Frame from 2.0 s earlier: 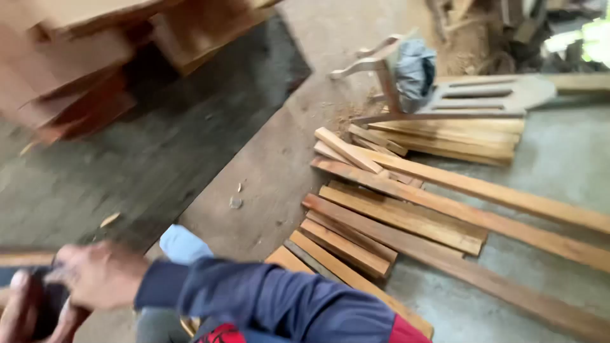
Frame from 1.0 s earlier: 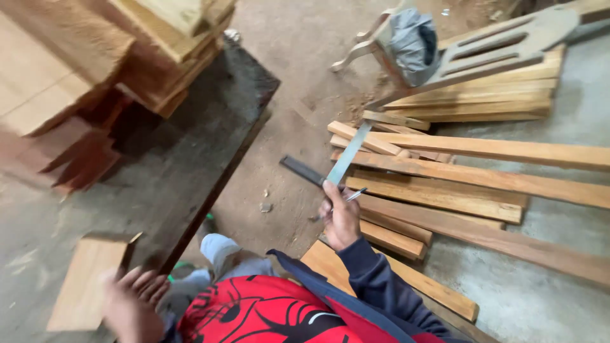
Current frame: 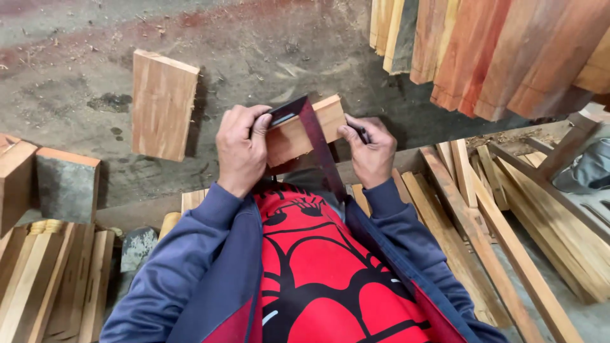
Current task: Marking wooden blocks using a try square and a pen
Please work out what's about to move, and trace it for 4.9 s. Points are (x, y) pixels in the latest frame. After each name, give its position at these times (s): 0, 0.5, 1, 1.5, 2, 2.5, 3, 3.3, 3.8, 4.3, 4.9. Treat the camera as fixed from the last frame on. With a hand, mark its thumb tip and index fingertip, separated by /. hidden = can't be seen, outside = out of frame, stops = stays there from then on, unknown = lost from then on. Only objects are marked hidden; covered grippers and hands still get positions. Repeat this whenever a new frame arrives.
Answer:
metal try square with black handle: (311, 124) (327, 118) (328, 115) (330, 115) (330, 115) (329, 122) (329, 127) (329, 127) (327, 123) (327, 124) (414, 151)
black and silver pen: (358, 131) (361, 130) (362, 130) (362, 131) (364, 130) (393, 136) (369, 156) (376, 166) (385, 178) (360, 140) hidden
flat rectangular wooden block: (303, 131) (309, 127) (309, 126) (310, 126) (311, 126) (313, 132) (309, 138) (311, 139) (310, 137) (310, 141) (319, 150)
left hand: (268, 116)/(270, 110) (293, 110)/(290, 107) (294, 109)/(291, 106) (295, 109)/(291, 106) (296, 110)/(291, 107) (294, 114)/(287, 110) (292, 116)/(285, 111) (291, 117)/(284, 117) (289, 117)/(284, 116) (291, 118)/(289, 114) (306, 172)/(293, 137)
right hand: (340, 126)/(347, 118) (338, 123)/(346, 118) (339, 122)/(346, 118) (340, 121)/(346, 116) (340, 121)/(347, 116) (381, 123)/(375, 119) (362, 150)/(360, 145) (370, 159)/(367, 157) (380, 163)/(382, 172) (349, 137)/(347, 135) (406, 184)/(413, 178)

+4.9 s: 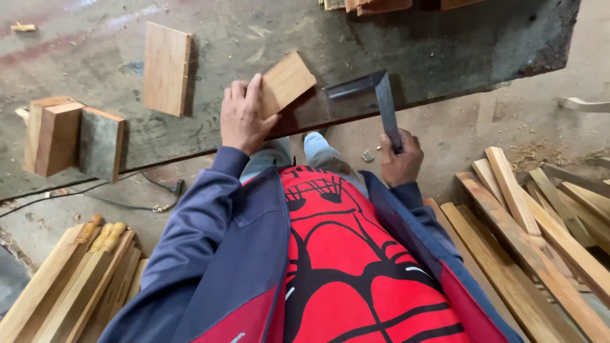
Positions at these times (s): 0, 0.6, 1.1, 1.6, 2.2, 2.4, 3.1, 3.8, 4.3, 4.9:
metal try square with black handle: (384, 97) (369, 66) (367, 53) (365, 58) (368, 57) (367, 53) (367, 55) (366, 49) (366, 53) (365, 56)
flat rectangular wooden block: (281, 86) (267, 114) (247, 94) (243, 101) (256, 96) (255, 93) (256, 91) (226, 69) (230, 85) outside
left hand: (279, 117)/(257, 73) (245, 138)/(273, 121) (243, 111)/(263, 94) (255, 99)/(249, 110) (257, 107)/(254, 107) (258, 108)/(254, 106) (258, 106)/(254, 105) (231, 94)/(222, 93) (207, 74)/(255, 20) outside
right hand: (383, 133)/(392, 129) (378, 102)/(390, 86) (379, 90)/(390, 75) (380, 86)/(390, 74) (379, 85)/(390, 73) (379, 84)/(391, 73) (376, 87)/(391, 76) stops

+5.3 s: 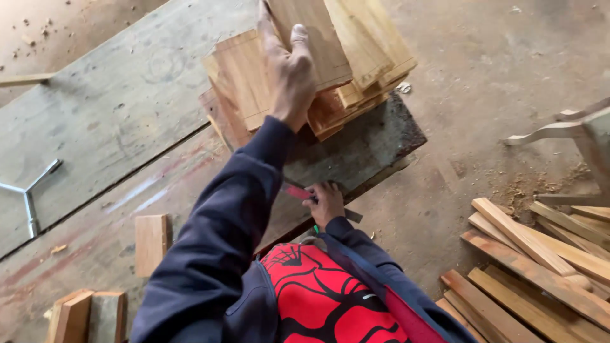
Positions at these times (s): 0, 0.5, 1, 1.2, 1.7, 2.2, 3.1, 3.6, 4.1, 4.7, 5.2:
metal try square with black handle: (294, 191) (307, 194) (294, 183) (289, 180) (276, 195) (95, 250) (176, 231) (173, 232) (178, 234) (181, 235) (196, 239)
black and silver pen: hidden hidden hidden hidden hidden (149, 226) (212, 231) stops
flat rectangular wooden block: (313, 40) (314, 49) (251, 99) hidden hidden hidden hidden hidden hidden hidden hidden
flat rectangular wooden block: (152, 245) (152, 245) (152, 245) (152, 245) (179, 248) (97, 273) (177, 238) (176, 239) (177, 241) (176, 245) (177, 250)
left hand: (298, 31)/(260, 6) (293, 34)/(269, 5) (243, 191)/(226, 176) (194, 247)/(163, 246) (174, 265)/(174, 260) (81, 286)/(101, 276) (204, 244)/(169, 230) (201, 244)/(177, 232) (201, 247)/(184, 236) (203, 247)/(186, 237) (207, 247)/(187, 238)
right hand: (306, 202)/(310, 194) (309, 200)/(312, 192) (308, 199)/(311, 188) (309, 198)/(314, 187) (288, 214)/(295, 211) (129, 230)/(133, 218) (200, 235)/(206, 237) (198, 233)/(195, 233) (199, 236)/(196, 237) (200, 237)/(195, 238) (202, 237)/(203, 238)

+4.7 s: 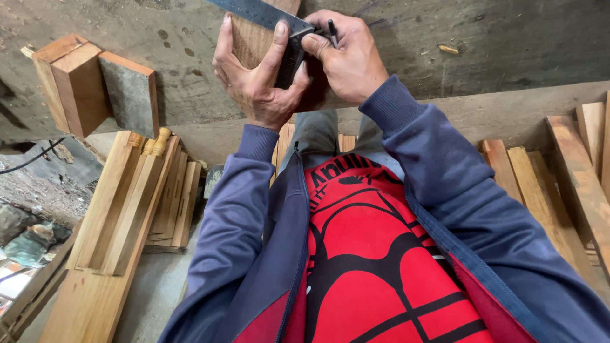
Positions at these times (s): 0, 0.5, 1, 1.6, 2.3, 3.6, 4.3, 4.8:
metal try square with black handle: (269, 16) (295, 36) (296, 37) (277, 21) (255, 15) outside (368, 222) (375, 162)
black and silver pen: (333, 34) (335, 35) (335, 36) (331, 36) (239, 20) (463, 74) (433, 266) (438, 162)
flat rectangular wooden block: (257, 36) (255, 46) (255, 46) (259, 42) (247, 48) (254, 33) (268, 76) (309, 36)
left hand: (302, 57)/(282, 29) (307, 57)/(281, 30) (306, 58)/(282, 31) (301, 59)/(281, 29) (301, 69)/(273, 32) (282, 63)/(227, 58) (291, 93)/(274, 76) (299, 76)/(300, 59)
right hand: (308, 41)/(299, 38) (309, 38)/(312, 43) (310, 37)/(310, 38) (305, 35)/(308, 49) (234, 27)/(225, 20) (399, 51)/(416, 26) (353, 232)/(347, 219) (390, 153)/(388, 142)

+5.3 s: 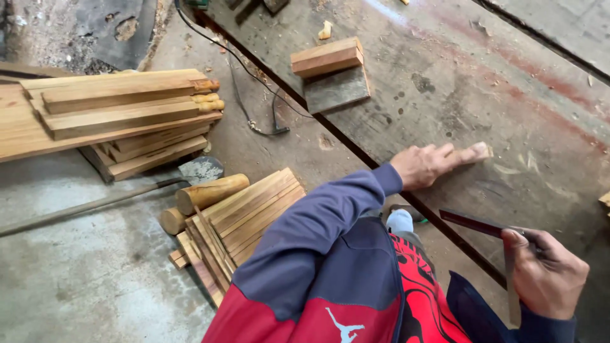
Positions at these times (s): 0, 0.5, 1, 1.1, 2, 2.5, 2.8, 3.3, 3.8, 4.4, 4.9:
metal try square with black handle: (494, 231) (490, 222) (490, 197) (493, 201) (474, 187) (473, 188) (473, 187) (474, 188) (474, 187) (472, 185) (469, 180)
black and silver pen: (536, 248) (528, 238) (529, 207) (525, 201) (517, 188) (512, 189) (513, 191) (514, 190) (513, 189) (540, 192) (499, 185)
flat rectangular wooden block: (462, 156) (460, 173) (454, 171) (450, 175) (439, 164) (435, 161) (436, 160) (436, 160) (434, 160) (440, 166) (450, 175)
left hand: (436, 165)/(478, 151) (455, 186)/(470, 162) (437, 169)/(459, 162) (447, 168)/(464, 158) (459, 162)/(465, 153) (459, 161)/(465, 151) (458, 161)/(465, 151) (460, 161)/(465, 155) (459, 162)/(465, 154) (457, 159)/(462, 152) (454, 157)/(448, 153)
right hand: (512, 233)/(512, 229) (505, 223)/(505, 222) (506, 191)/(503, 203) (503, 182)/(499, 194) (492, 174)/(492, 173) (487, 173)/(487, 169) (488, 174)/(487, 170) (487, 174)/(488, 171) (485, 174)/(487, 173) (531, 177)/(519, 174) (489, 182)/(496, 175)

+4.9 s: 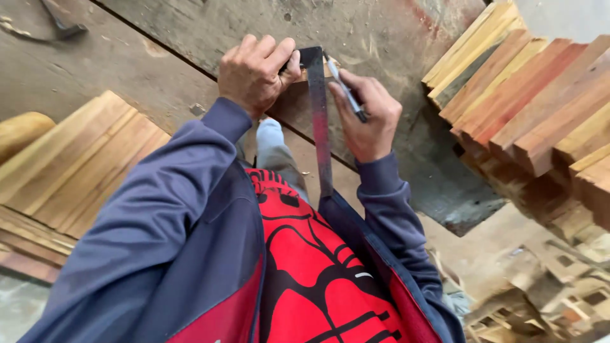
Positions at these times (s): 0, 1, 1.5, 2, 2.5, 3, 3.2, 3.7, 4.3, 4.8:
metal try square with black handle: (316, 84) (319, 84) (454, 110) (388, 177) (285, 67) (293, 40) (298, 51) (300, 45) stops
black and silver pen: (345, 88) (399, 142) (367, 127) (338, 113) (311, 100) (329, 72) stops
flat rectangular wooden block: (301, 76) (305, 72) (280, 65) (280, 65) (280, 65) (274, 72) (275, 78) stops
left hand: (295, 53)/(288, 48) (294, 49)/(284, 55) (352, 135)/(352, 95) (306, 96)/(309, 119) (261, 70)/(271, 56) (256, 27)/(262, 20) (261, 38)/(267, 32) (262, 29)/(268, 23) stops
right hand: (334, 86)/(341, 75) (391, 112)/(378, 126) (433, 122)/(416, 122) (390, 239)/(365, 216) (284, 79)/(282, 85) (312, 62)/(319, 55) (314, 66)/(317, 60) (313, 70)/(318, 64) stops

